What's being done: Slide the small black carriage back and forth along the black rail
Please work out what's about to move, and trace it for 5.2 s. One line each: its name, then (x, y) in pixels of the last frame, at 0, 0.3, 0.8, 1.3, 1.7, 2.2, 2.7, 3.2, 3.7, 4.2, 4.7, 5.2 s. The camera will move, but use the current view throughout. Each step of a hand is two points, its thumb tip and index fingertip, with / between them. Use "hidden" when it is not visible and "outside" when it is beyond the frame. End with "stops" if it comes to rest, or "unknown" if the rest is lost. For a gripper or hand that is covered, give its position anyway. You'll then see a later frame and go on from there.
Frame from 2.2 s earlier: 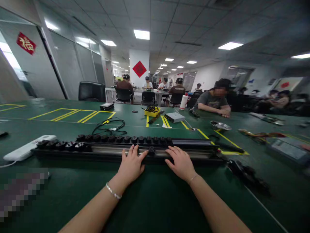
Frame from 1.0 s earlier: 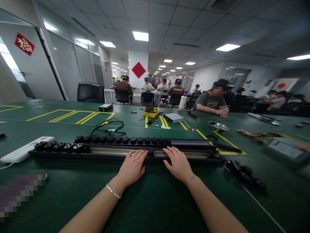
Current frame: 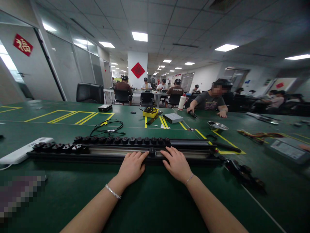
small black carriage: (152, 152) (152, 152) (153, 152) (154, 152) (155, 152) (156, 152) (157, 152) (158, 152) (160, 153) stops
right hand: (164, 160)/(161, 152) (164, 161)/(157, 153) (164, 163)/(156, 155) (164, 163)/(156, 155) (164, 163)/(157, 155) (165, 163)/(158, 155) (166, 163)/(159, 156) (167, 164)/(160, 157) (168, 164)/(163, 158) stops

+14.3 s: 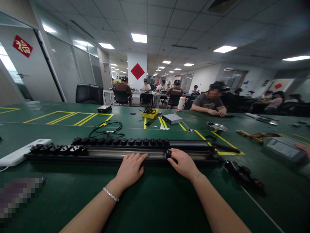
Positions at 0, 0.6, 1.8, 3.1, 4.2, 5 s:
right hand: (169, 159)/(169, 159) (170, 158)/(170, 160) (172, 156)/(171, 159) (173, 157)/(173, 160) (175, 157)/(175, 161) (176, 157)/(176, 162)

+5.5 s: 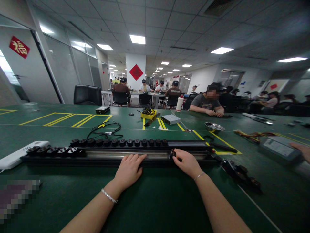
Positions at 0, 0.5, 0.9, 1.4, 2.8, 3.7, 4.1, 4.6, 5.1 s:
small black carriage: (172, 154) (173, 154) (174, 154) (175, 154) (176, 154) (176, 153) (177, 154) stops
right hand: (174, 157)/(175, 162) (175, 157)/(175, 162) (176, 157)/(176, 162) (177, 157)/(179, 163) (178, 157)/(180, 163) (178, 157)/(180, 163) (179, 157)/(181, 163) (180, 157)/(181, 163) (181, 158)/(184, 163)

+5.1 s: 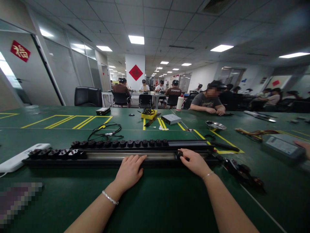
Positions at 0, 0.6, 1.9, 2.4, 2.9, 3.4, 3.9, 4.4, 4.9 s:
right hand: (182, 157)/(185, 163) (181, 156)/(186, 162) (182, 156)/(180, 151) stops

